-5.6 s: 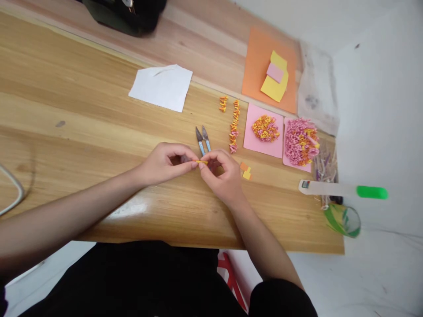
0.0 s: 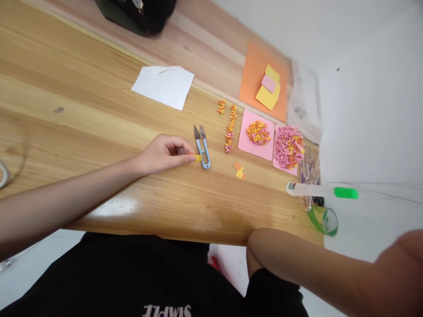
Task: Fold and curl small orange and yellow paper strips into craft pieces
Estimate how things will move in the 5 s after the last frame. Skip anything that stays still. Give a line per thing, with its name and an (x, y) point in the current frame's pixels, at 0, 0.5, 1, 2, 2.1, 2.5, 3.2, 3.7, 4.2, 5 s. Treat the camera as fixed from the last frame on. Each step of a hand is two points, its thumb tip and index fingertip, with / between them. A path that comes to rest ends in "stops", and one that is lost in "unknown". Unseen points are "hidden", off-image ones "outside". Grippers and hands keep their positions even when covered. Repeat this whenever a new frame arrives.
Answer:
left hand: (199, 160)/(193, 159) (199, 160)/(193, 160) (200, 157)/(196, 159) (192, 152)/(189, 154) stops

